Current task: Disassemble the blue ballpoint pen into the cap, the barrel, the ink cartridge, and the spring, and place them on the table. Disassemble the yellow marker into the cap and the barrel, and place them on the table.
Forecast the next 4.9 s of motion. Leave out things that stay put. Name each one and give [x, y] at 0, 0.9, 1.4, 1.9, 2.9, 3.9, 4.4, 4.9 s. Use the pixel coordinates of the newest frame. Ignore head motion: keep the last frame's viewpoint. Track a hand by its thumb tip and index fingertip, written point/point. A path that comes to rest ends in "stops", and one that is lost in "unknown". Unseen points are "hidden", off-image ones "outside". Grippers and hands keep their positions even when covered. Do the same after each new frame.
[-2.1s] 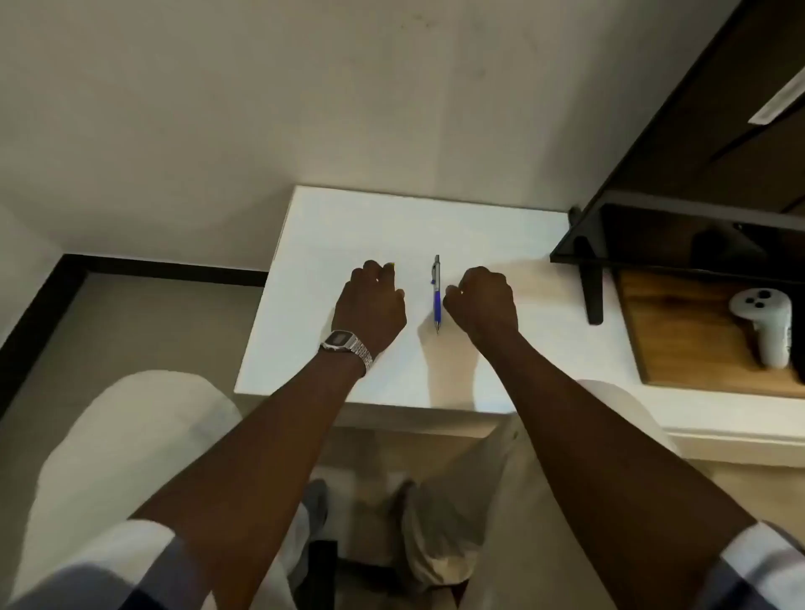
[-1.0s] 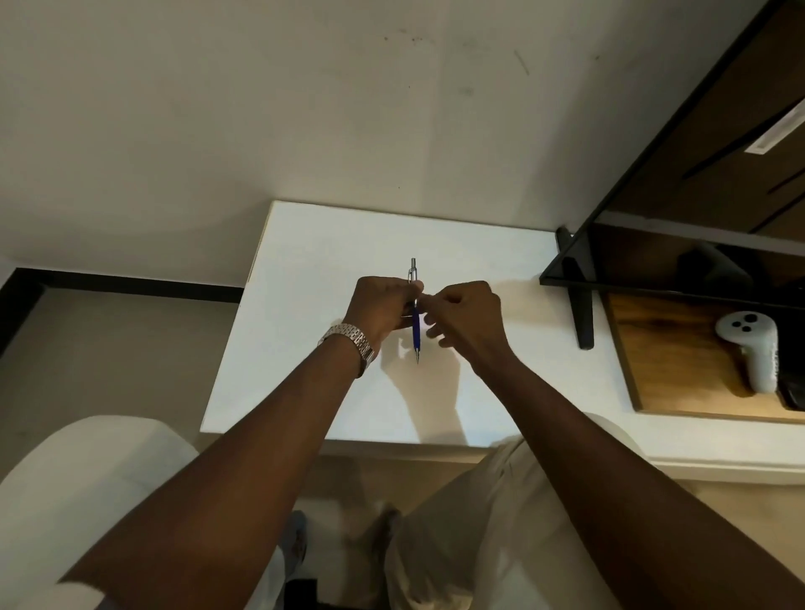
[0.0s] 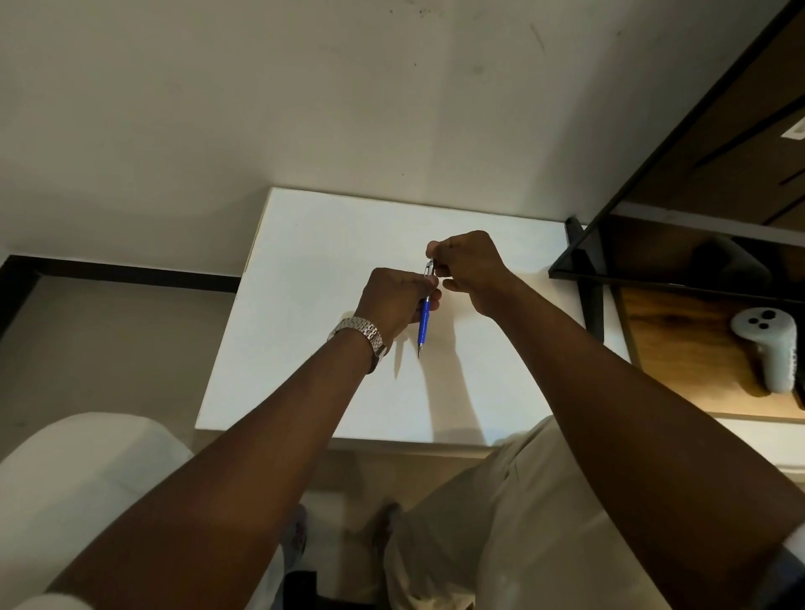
blue and silver pen: [426, 304] [424, 323] [430, 321] [425, 328] [425, 323] [422, 322] [404, 307] [404, 307]
small silver pen cap: [433, 255] [460, 296] [457, 296] stops
left hand: [430, 279]/[435, 285] [433, 307]/[429, 309] [438, 305]/[436, 306] [434, 313]/[432, 314] [436, 321]/[428, 317] [387, 298]/[358, 293] [383, 289]/[367, 299] [383, 273]/[377, 284]
right hand: [436, 255]/[434, 266] [470, 277]/[471, 290] [440, 280]/[438, 288] [462, 322]/[472, 320] [431, 296]/[431, 301] [431, 289]/[434, 299] [375, 310]/[379, 319] [370, 314]/[362, 317]

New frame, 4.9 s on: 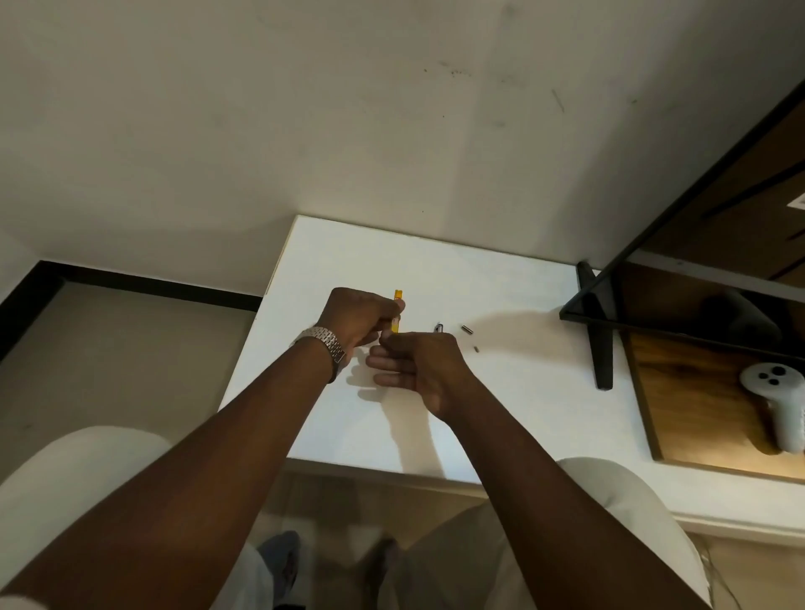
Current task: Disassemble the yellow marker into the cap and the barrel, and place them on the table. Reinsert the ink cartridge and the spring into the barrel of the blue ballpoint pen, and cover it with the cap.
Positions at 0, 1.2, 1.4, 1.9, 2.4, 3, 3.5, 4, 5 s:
blue and silver pen: [438, 331] [438, 331] [438, 331] [438, 331] [438, 331] [463, 364] [507, 347] [558, 323] [556, 335]
yellow marker-like tube: [396, 311] [391, 292] [389, 287] [380, 293] [377, 317] [381, 318] [381, 318] hidden hidden
thin dark refill stick: hidden hidden hidden [405, 330] [437, 317] [479, 302] [491, 292] [504, 257] hidden
left hand: [399, 303]/[392, 314] [392, 293]/[392, 291] [390, 287]/[389, 282] [386, 286]/[380, 289] [389, 320]/[376, 319] [460, 346]/[433, 327] [464, 329]/[450, 338] [472, 315]/[471, 304] [470, 312]/[470, 299]
right hand: [383, 343]/[375, 345] [396, 323]/[380, 314] [395, 327]/[383, 318] [408, 354]/[402, 352] [437, 339]/[432, 335] [472, 321]/[472, 319] [483, 313]/[477, 309] [490, 281]/[487, 277] [479, 293]/[479, 281]

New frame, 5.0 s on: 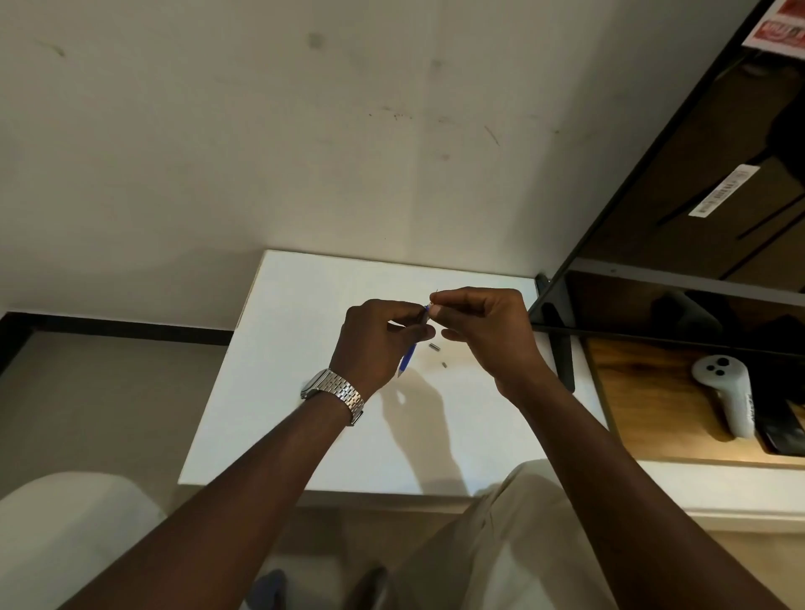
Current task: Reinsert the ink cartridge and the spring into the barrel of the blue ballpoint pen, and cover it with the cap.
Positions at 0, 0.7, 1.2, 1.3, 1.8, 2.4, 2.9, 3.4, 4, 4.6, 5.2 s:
blue and silver pen: [414, 338] [398, 345] [398, 348] [398, 349] [399, 351] [397, 354] [397, 347] [399, 351] [394, 351] [397, 348] [399, 335]
small silver pen cap: [434, 347] [434, 347] [434, 347] [434, 347] [434, 347] [434, 347] [434, 347] [434, 333] [434, 315] [419, 308] [419, 315]
tiny dark pen insert (spring): [444, 365] hidden hidden hidden [409, 313] [412, 323] [410, 309] [411, 313] [409, 312] hidden hidden
left hand: [429, 329]/[429, 317] [411, 333]/[409, 325] [413, 335]/[413, 327] [412, 338]/[411, 328] [413, 339]/[412, 328] [413, 344]/[413, 331] [411, 334]/[410, 324] [413, 339]/[411, 328] [412, 339]/[408, 327] [415, 340]/[414, 325] [413, 338]/[406, 324]
right hand: [435, 311]/[433, 300] [450, 365]/[455, 362] [438, 359]/[451, 361] [432, 332]/[434, 340] [420, 310]/[409, 306] [420, 322]/[415, 315] [437, 311]/[433, 299] [440, 344]/[444, 342] [440, 319]/[432, 316] [437, 308]/[419, 303] [438, 310]/[416, 306]

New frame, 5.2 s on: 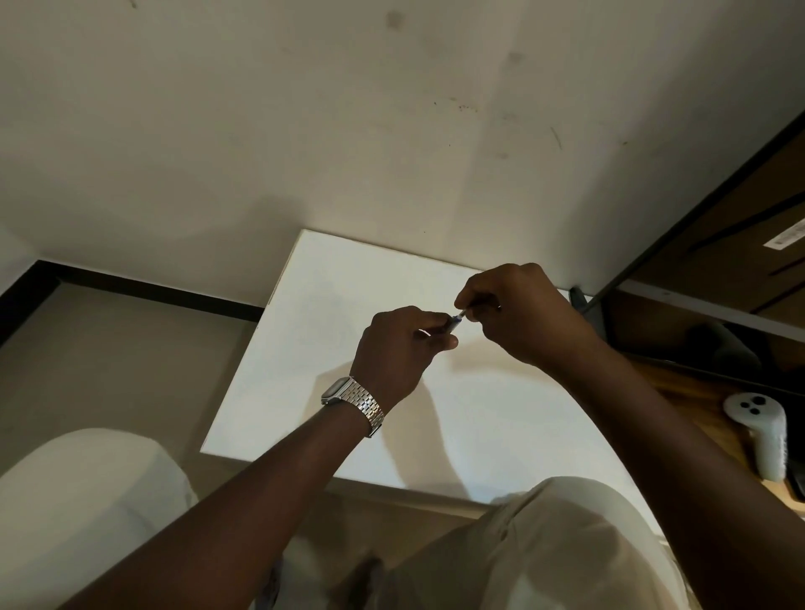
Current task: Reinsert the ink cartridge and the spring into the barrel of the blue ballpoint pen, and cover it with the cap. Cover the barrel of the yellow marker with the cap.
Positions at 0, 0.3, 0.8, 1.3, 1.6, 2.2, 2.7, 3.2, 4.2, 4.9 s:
blue and silver pen: [443, 332] [444, 334] [448, 339] [450, 368] [447, 366] [441, 364] [441, 365] [445, 331] stops
small silver pen cap: [463, 314] [461, 319] [459, 318] [457, 317] [454, 322] [446, 327] hidden hidden [445, 325] [445, 325]
small orange cap: hidden hidden hidden hidden hidden hidden hidden [384, 374] hidden [402, 337]
left hand: [453, 337]/[446, 322] [453, 338]/[448, 323] [457, 344]/[451, 331] [458, 353]/[457, 344] [453, 377]/[441, 365] [447, 370]/[435, 368] [441, 362]/[428, 367] [399, 326]/[370, 327] [396, 325]/[387, 325] [396, 312]/[390, 312]
right hand: [485, 311]/[461, 305] [479, 312]/[459, 311] [470, 322]/[463, 328] [462, 334]/[456, 331] [453, 334]/[452, 340] [447, 338]/[450, 339] [453, 338]/[447, 339] [411, 357]/[409, 363] [395, 365]/[396, 375] [402, 343]/[409, 333]

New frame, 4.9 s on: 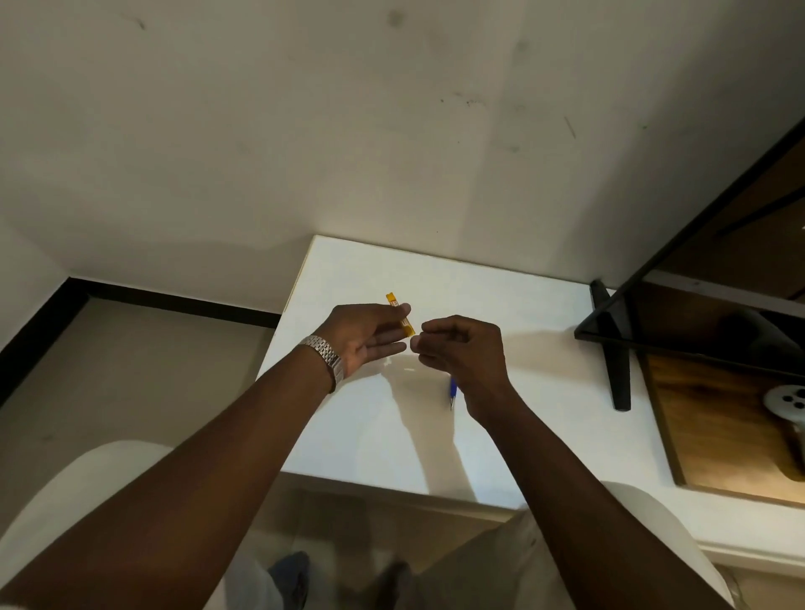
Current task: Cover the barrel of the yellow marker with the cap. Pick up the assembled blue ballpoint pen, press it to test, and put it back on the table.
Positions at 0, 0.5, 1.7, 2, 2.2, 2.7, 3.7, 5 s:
blue and silver pen: [453, 384] [453, 384] [453, 384] [453, 384] [453, 384] [453, 384] [456, 353] [646, 181]
small silver pen cap: [460, 325] [460, 325] [460, 325] [460, 325] [460, 325] [460, 325] [461, 315] [687, 73]
yellow marker-like tube: [400, 314] [400, 306] [402, 317] [394, 333] stops
small orange cap: [416, 340] [418, 325] [405, 339] [393, 354] hidden hidden hidden hidden
left hand: [410, 313]/[404, 314] [409, 305]/[403, 309] [412, 315]/[406, 320] [395, 340]/[391, 340] [391, 346]/[394, 342] [390, 349]/[395, 345] [455, 360]/[440, 375] [448, 214]/[543, 288]
right hand: [417, 345]/[424, 334] [416, 331]/[425, 320] [412, 344]/[415, 335] [400, 358]/[402, 354] [397, 360]/[397, 362] [398, 354]/[393, 363] [457, 348]/[461, 351] [691, 54]/[639, 162]

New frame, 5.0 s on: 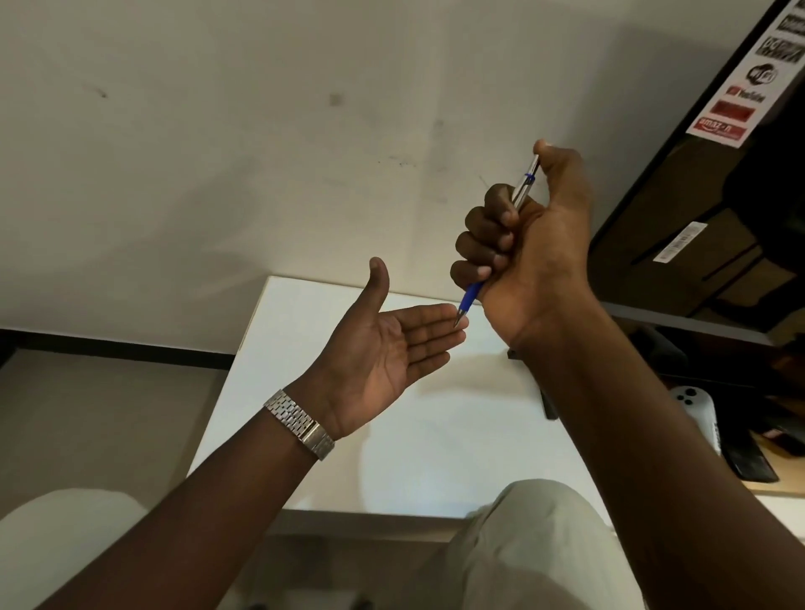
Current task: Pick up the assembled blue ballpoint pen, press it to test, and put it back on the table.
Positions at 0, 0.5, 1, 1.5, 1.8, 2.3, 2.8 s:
blue and silver pen: [498, 241] [482, 240] [478, 241] [467, 248] [455, 257] [406, 352] [397, 382]
small silver pen cap: [535, 163] [513, 161] [503, 164] [496, 172] [473, 191] [415, 311] [398, 349]
left hand: [382, 259]/[463, 316] [376, 257]/[464, 314] [377, 256]/[466, 315] [373, 257]/[462, 314] [368, 260]/[444, 311] [359, 331]/[366, 329] [376, 384]/[349, 337]
right hand: [535, 151]/[507, 224] [515, 152]/[490, 222] [508, 158]/[484, 221] [502, 174]/[445, 203] [463, 224]/[425, 214] [413, 332]/[406, 335] [397, 371]/[401, 374]

